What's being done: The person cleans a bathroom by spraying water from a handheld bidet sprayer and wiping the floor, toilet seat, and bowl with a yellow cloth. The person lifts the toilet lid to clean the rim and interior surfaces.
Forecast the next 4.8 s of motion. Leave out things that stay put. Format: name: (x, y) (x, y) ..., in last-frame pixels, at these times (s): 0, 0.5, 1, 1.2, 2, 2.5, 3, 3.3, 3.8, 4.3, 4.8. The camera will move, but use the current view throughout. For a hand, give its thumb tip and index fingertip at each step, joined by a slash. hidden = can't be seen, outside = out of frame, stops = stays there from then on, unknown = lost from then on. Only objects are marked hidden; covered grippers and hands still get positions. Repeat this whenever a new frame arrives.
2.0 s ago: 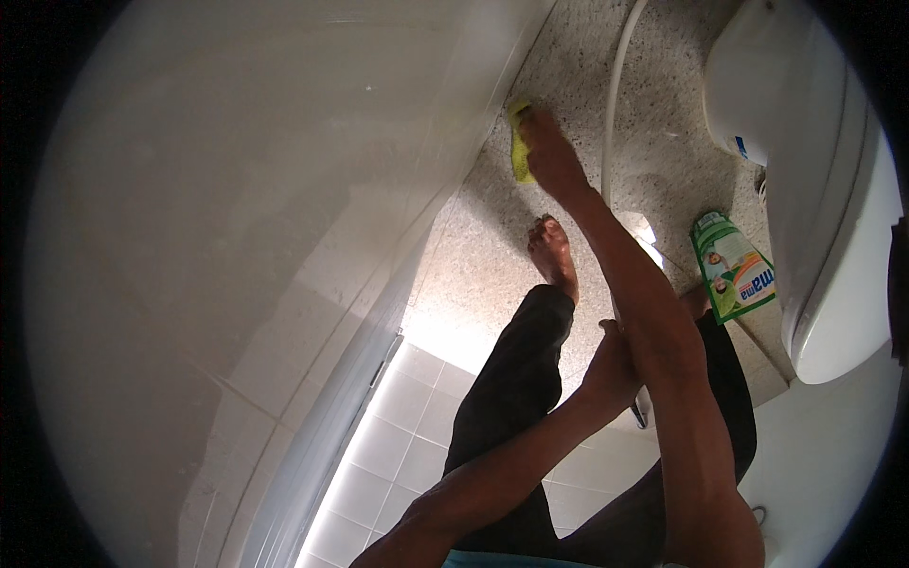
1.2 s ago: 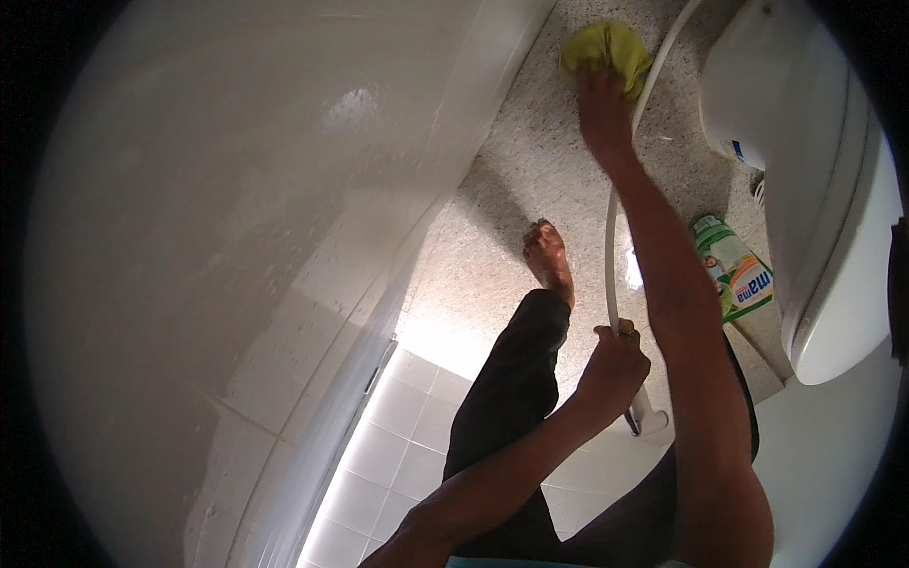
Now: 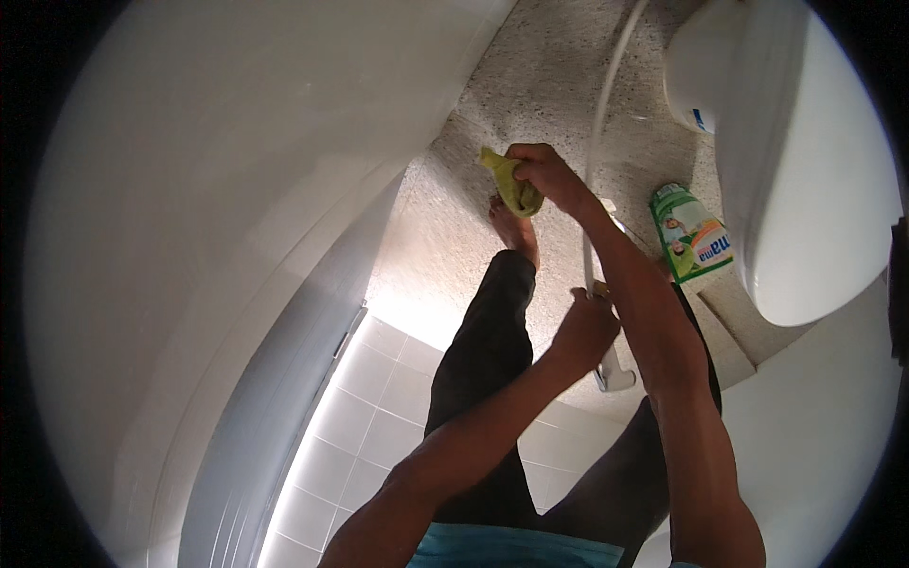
yellow cloth: (513, 182) (703, 393) (774, 444) (789, 441) (819, 404) (783, 428) (788, 454) (807, 450) (803, 430) (795, 447) (805, 449)
white handheld bidet sprayer: (612, 372) (603, 347) (576, 381) (596, 391) (510, 423) (526, 464) (499, 468) (496, 470) (504, 465) (489, 467) (500, 458)
left hand: (599, 326)/(602, 320) (583, 309)/(589, 292) (579, 349)/(577, 336) (589, 364)/(603, 359) (544, 390)/(544, 381) (565, 441)/(565, 433) (532, 446)/(540, 447) (529, 449)/(537, 451) (542, 453)/(541, 435) (535, 452)/(532, 438) (533, 444)/(535, 432)
right hand: (517, 175)/(504, 166) (739, 370)/(718, 336) (790, 438)/(789, 421) (802, 431)/(804, 413) (831, 407)/(830, 394) (787, 429)/(792, 420) (795, 455)/(798, 452) (813, 453)/(814, 444) (802, 434)/(804, 430) (803, 454)/(803, 444) (811, 451)/(812, 445)

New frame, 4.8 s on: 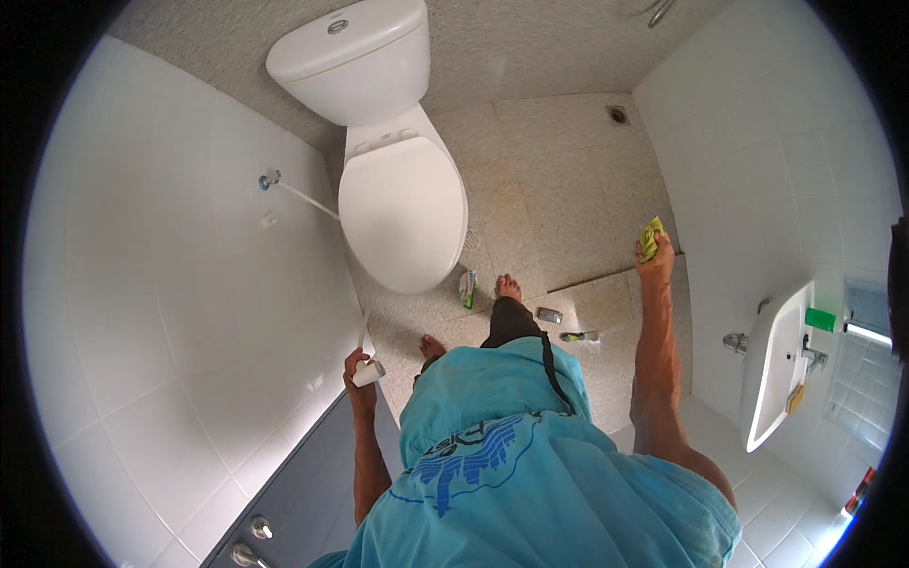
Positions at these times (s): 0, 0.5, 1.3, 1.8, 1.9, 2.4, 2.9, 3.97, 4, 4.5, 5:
yellow cloth: (650, 237) (646, 232) (640, 231) (610, 205) (606, 203) (623, 188) (625, 185) (612, 236) (615, 238) (607, 266) (600, 300)
white handheld bidet sprayer: (368, 372) (371, 371) (373, 365) (369, 368) (367, 365) (360, 364) (357, 358) (357, 293) (361, 293) (355, 328) (412, 333)
left hand: (370, 361)/(366, 357) (373, 361)/(363, 355) (373, 357)/(363, 352) (368, 357)/(359, 352) (367, 355)/(358, 351) (358, 356)/(355, 349) (359, 351)/(351, 347) (339, 319)/(338, 291) (342, 319)/(344, 292) (328, 356)/(368, 334) (380, 348)/(417, 341)
right hand: (655, 230)/(652, 228) (655, 217)/(647, 218) (650, 213)/(642, 216) (618, 212)/(614, 203) (616, 208)/(610, 201) (628, 182)/(617, 180) (623, 182)/(624, 176) (618, 227)/(612, 215) (619, 228)/(612, 216) (614, 261)/(612, 244) (612, 293)/(615, 289)

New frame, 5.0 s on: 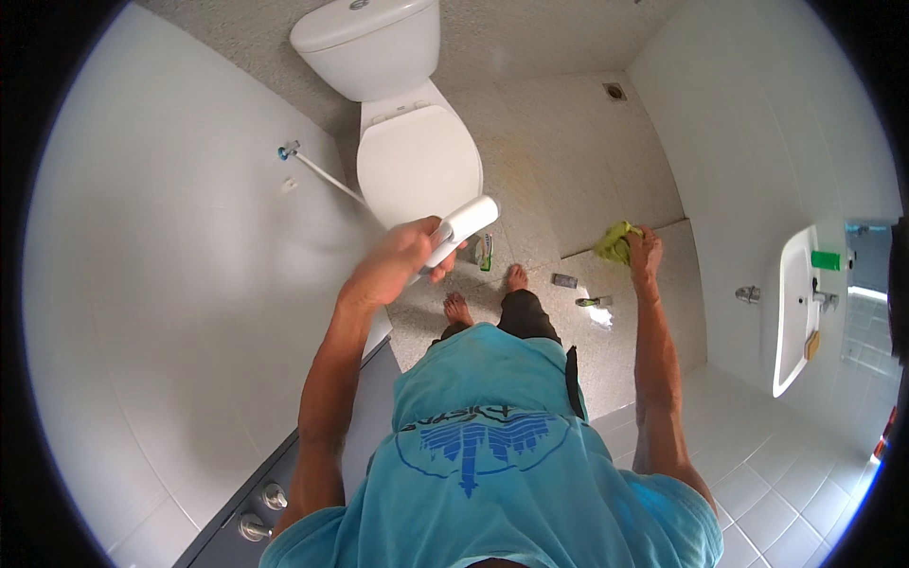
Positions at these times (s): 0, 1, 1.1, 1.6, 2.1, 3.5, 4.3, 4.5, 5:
yellow cloth: (616, 243) (553, 197) (555, 201) (547, 203) (544, 200) (531, 196) (522, 199) (534, 194) (531, 196)
white handheld bidet sprayer: (460, 227) (557, 201) (565, 204) (553, 201) (552, 199) (548, 199) stops
left hand: (433, 232)/(461, 246) (550, 208)/(537, 226) (556, 208)/(544, 225) (547, 206)/(536, 223) (542, 203)/(532, 221) (544, 203)/(533, 220) (544, 214)/(530, 222) stops
right hand: (626, 234)/(629, 232) (561, 202)/(557, 196) (562, 203)/(559, 197) (560, 204)/(551, 200) (557, 201)/(552, 195) (543, 198)/(533, 193) (545, 191)/(525, 190) (549, 189)/(535, 189) (546, 197)/(535, 199)

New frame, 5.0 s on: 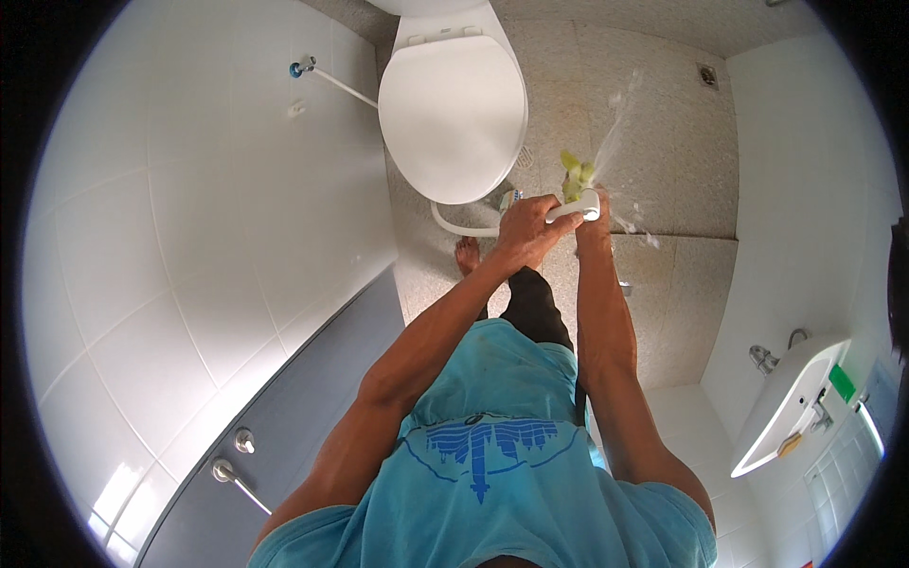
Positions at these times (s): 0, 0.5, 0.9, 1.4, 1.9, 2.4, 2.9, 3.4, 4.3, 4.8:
yellow cloth: (575, 176) (569, 173) (572, 173) (539, 169) (459, 154) (488, 63) (449, 42) (401, 55) (409, 31) (522, 23)
white handheld bidet sprayer: (584, 206) (578, 202) (568, 198) (416, 189) (348, 227) (356, 225) (366, 195) (410, 186) stops
left hand: (580, 221)/(558, 220) (575, 216)/(552, 214) (561, 212)/(542, 208) (426, 205)/(414, 190) (364, 226)/(356, 215) (369, 221)/(362, 211) (376, 193)/(370, 187) (415, 189)/(394, 173) (426, 184)/(406, 179) (424, 185)/(408, 181)
right hand: (593, 183)/(579, 181) (592, 167)/(577, 160) (585, 165)/(569, 160) (536, 162)/(536, 149) (455, 184)/(438, 165) (470, 99)/(460, 71) (463, 64)/(437, 49) (421, 68)/(393, 60) (439, 32)/(414, 37) (528, 26)/(511, 12)

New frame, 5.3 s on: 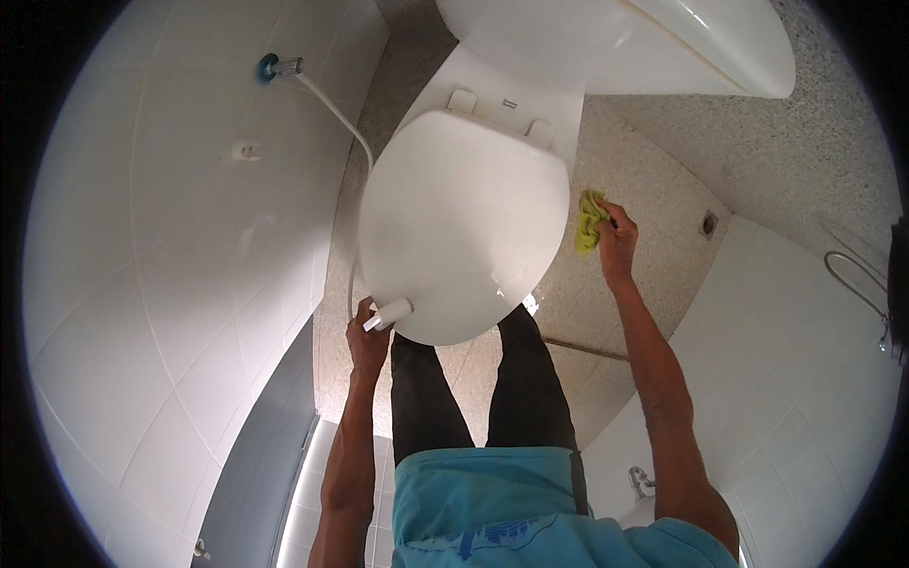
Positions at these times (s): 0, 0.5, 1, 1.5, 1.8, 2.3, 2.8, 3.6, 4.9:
yellow cloth: (589, 220) (423, 105) (433, 106) (360, 218) (456, 95) (602, 204) (636, 242) (587, 240) (542, 202)
white handheld bidet sprayer: (388, 314) (392, 305) (382, 313) (377, 341) (388, 331) (402, 328) (434, 207) outside (264, 367)
white toilet lid: (463, 224) (463, 224) (463, 224) (463, 224) (463, 224) (467, 223) (496, 177) (542, 77) (480, 102)
left hand: (392, 317)/(378, 301) (395, 307)/(380, 302) (397, 313)/(386, 307) (392, 328)/(377, 323) (393, 329)/(377, 321) (399, 331)/(370, 298) (436, 255)/(411, 192) outside (307, 348)/(292, 315)
right hand: (597, 221)/(591, 199) (428, 121)/(410, 111) (431, 103)/(417, 105) (358, 224)/(354, 228) (451, 91)/(446, 86) (605, 202)/(606, 193) (629, 242)/(634, 222) (599, 233)/(597, 215) (536, 228)/(519, 209)

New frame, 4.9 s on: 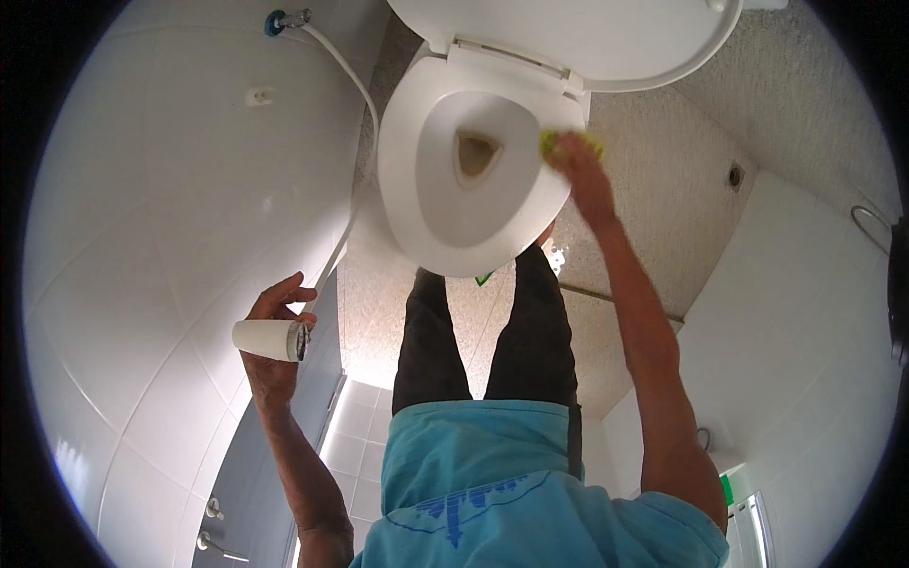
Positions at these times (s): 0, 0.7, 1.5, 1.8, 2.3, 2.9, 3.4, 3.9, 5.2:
yellow cloth: (571, 146) (537, 219) (434, 63) (431, 69) (599, 127) (450, 71) (434, 172) (490, 235) (573, 133)
white handheld bidet sprayer: (270, 338) (275, 342) (290, 359) (288, 360) (308, 355) (318, 349) (303, 344) (303, 335) (360, 326)
left hand: (316, 313)/(299, 277) (323, 317)/(304, 278) (324, 325)/(304, 290) (326, 325)/(304, 291) (341, 324)/(322, 286) (348, 322)/(330, 284) (337, 319)/(319, 284) (335, 312)/(320, 276) (372, 315)/(364, 282)
right hand: (566, 174)/(547, 154) (521, 256)/(506, 245) (422, 98)/(409, 83) (438, 101)/(421, 86) (595, 148)/(589, 123) (450, 95)/(428, 72) (435, 180)/(440, 152) (481, 258)/(469, 245) (571, 153)/(560, 135)

